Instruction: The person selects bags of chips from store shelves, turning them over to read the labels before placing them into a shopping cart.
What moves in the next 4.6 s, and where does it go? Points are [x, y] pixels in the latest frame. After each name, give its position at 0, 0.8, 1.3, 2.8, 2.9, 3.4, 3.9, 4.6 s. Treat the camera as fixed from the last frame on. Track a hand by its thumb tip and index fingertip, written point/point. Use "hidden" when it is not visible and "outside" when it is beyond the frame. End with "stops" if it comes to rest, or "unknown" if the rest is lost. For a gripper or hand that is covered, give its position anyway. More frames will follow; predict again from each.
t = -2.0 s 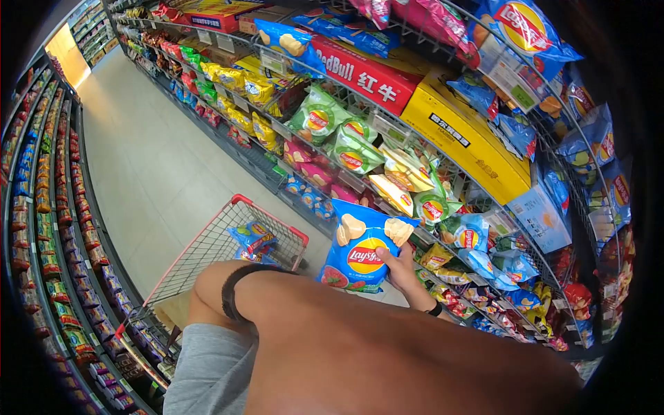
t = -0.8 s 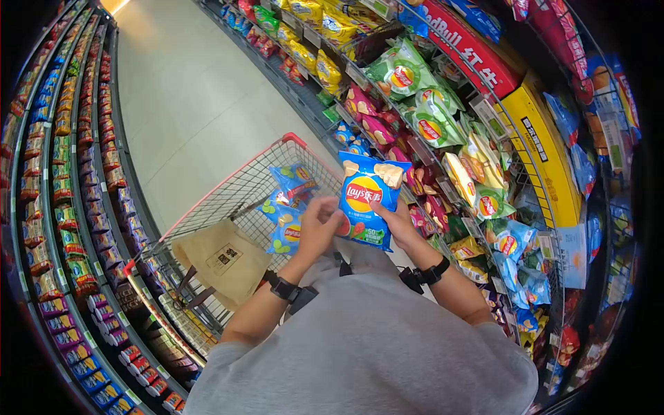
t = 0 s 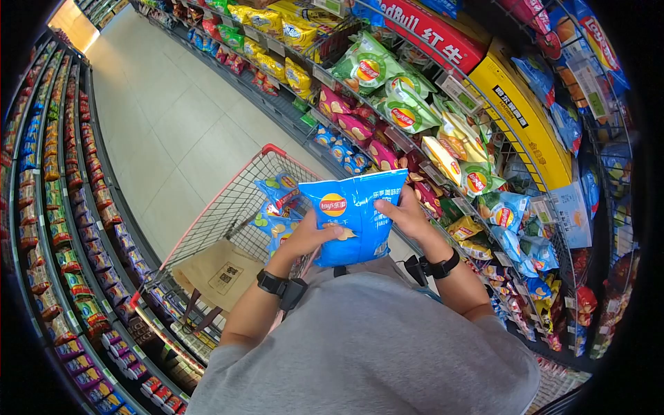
blue Lay's chip bag: [353, 216] [350, 209] [347, 208] [294, 209] [266, 215] [265, 254] [247, 253] hidden
blue Lay's chip bag: [368, 9] [368, 9] [368, 9] [368, 9] [368, 9] [368, 9] [368, 9] outside
left hand: [343, 230]/[339, 202] [348, 220]/[334, 191] [336, 204]/[330, 193] [310, 225]/[298, 216] [297, 226]/[287, 219] [268, 253]/[264, 253] [251, 210]/[235, 201] outside
right hand: [375, 203]/[374, 182] [372, 197]/[374, 182] [363, 201]/[355, 202] [315, 223]/[319, 200] [304, 233]/[303, 208] [287, 251]/[288, 244] [326, 181]/[319, 168] outside

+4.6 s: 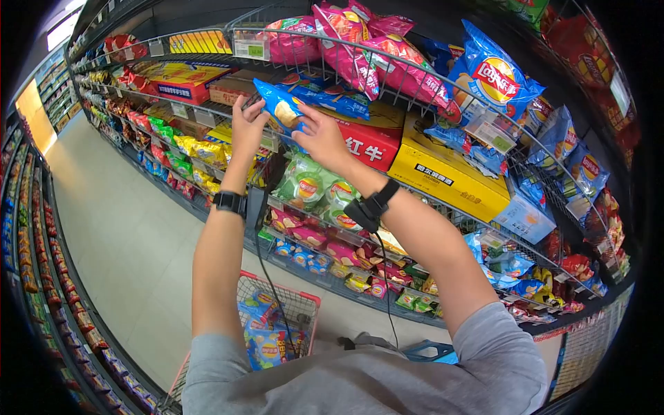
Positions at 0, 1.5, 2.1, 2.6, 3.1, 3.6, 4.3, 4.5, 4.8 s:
blue Lay's chip bag: [279, 105] [492, 335] [484, 337] [483, 339] [487, 344] [474, 346] [470, 343] [477, 334] [476, 328]
left hand: [267, 113]/[243, 97] [497, 331]/[491, 315] [487, 341]/[479, 325] [485, 338]/[478, 327] [490, 350]/[486, 331] [477, 346]/[462, 339] [471, 344]/[458, 335] [469, 346]/[466, 330] [478, 339]/[470, 324]
right hand: [294, 134]/[300, 108] [499, 341]/[493, 330] [490, 345]/[484, 334] [493, 343]/[484, 333] [498, 339]/[493, 330] [489, 341]/[474, 339] [483, 344]/[471, 340] [481, 342]/[478, 330] [486, 354]/[489, 330]

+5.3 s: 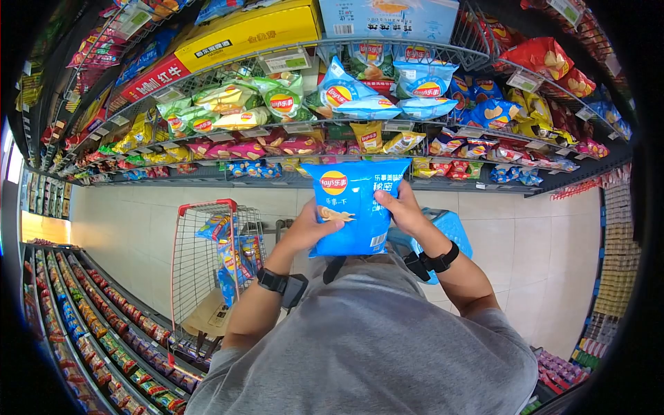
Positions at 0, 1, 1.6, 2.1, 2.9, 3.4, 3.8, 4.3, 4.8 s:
blue Lay's chip bag: [354, 206] [349, 200] [345, 204] [297, 216] [211, 247] [210, 249] [222, 241] hidden hidden
left hand: [344, 222]/[341, 198] [337, 196]/[334, 189] [333, 202]/[332, 195] [277, 225]/[272, 216] [197, 252]/[206, 248] [197, 251]/[197, 249] [217, 242]/[209, 233] [308, 185]/[309, 176] [405, 80]/[397, 65]
right hand: [375, 193]/[371, 180] [362, 202]/[358, 198] [360, 198]/[351, 202] [294, 216]/[301, 209] [203, 243]/[213, 241] [217, 238]/[224, 237] [264, 217]/[266, 218] [384, 169]/[382, 164] [447, 82]/[455, 71]

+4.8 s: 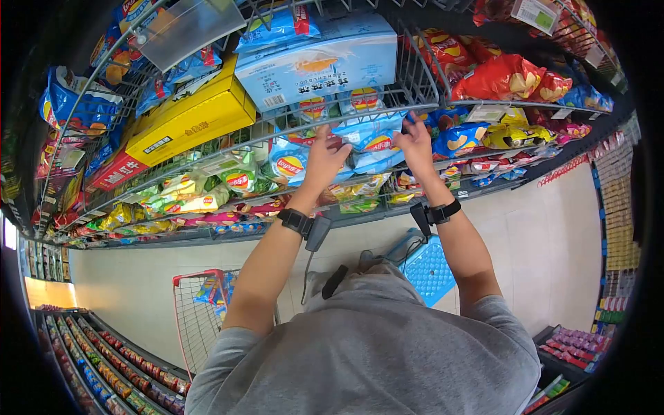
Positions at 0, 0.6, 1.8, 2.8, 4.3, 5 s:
light blue Lay's chip bag: [373, 133] [351, 195] [223, 308] [221, 298] [211, 299] [218, 299]
left hand: [348, 147]/[338, 129] [317, 214]/[314, 208] [199, 316]/[197, 305] [198, 308]/[201, 296] [196, 318]/[195, 302] [196, 307]/[200, 296]
right hand: [396, 135]/[405, 116] [376, 199]/[378, 185] [202, 306]/[206, 295] [200, 300]/[209, 291] [191, 300]/[194, 284] [196, 299]/[204, 290]

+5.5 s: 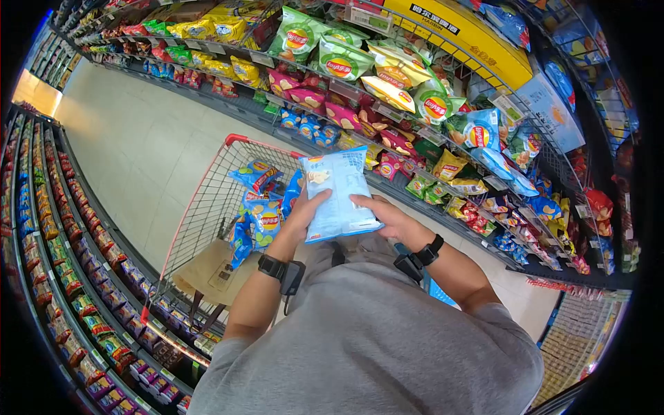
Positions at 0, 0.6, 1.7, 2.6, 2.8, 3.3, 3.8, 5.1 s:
light blue Lay's chip bag: [338, 194] [339, 187] [264, 226] hidden hidden hidden hidden [251, 236]
light blue Lay's chip bag: [521, 184] [521, 184] [521, 184] [521, 184] [521, 184] [521, 184] [529, 187] [403, 198]
left hand: [329, 194]/[324, 183] [321, 209]/[311, 190] [256, 247]/[250, 239] [324, 186]/[325, 175] [411, 175]/[415, 165] [518, 192]/[523, 179] [527, 188]/[530, 181] [383, 169]/[378, 169]
right hand: [354, 197]/[344, 201] [342, 188]/[341, 184] [277, 231]/[280, 221] [427, 212]/[422, 210] [464, 216]/[460, 212] [535, 201]/[542, 195] [549, 207]/[549, 203] [446, 182]/[449, 177]

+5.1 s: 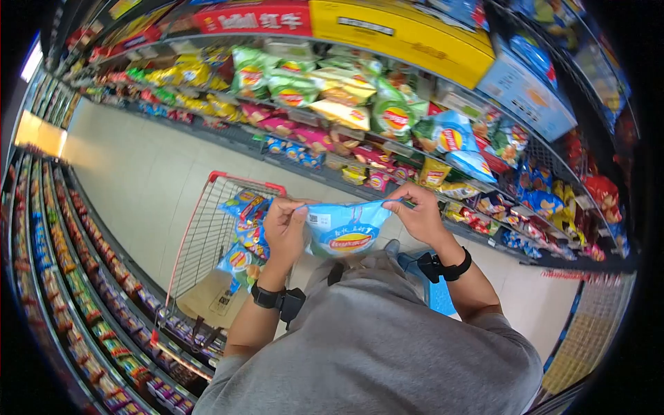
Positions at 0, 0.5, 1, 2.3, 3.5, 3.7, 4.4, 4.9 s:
light blue Lay's chip bag: [345, 227] [302, 228] [336, 220] [297, 211] [312, 244] [308, 239] [332, 219] [337, 218]
left hand: [303, 208]/[301, 207] [247, 198]/[249, 198] [321, 223]/[319, 209] [292, 228]/[282, 207] [273, 208]/[277, 209] [270, 206]/[274, 206] outside [292, 228]/[285, 187]
right hand: [386, 207]/[390, 201] [307, 258]/[306, 220] [345, 226]/[340, 217] [318, 237]/[320, 209] [317, 238]/[321, 212] [311, 255]/[315, 219] [333, 235]/[341, 210] [345, 219]/[345, 206]

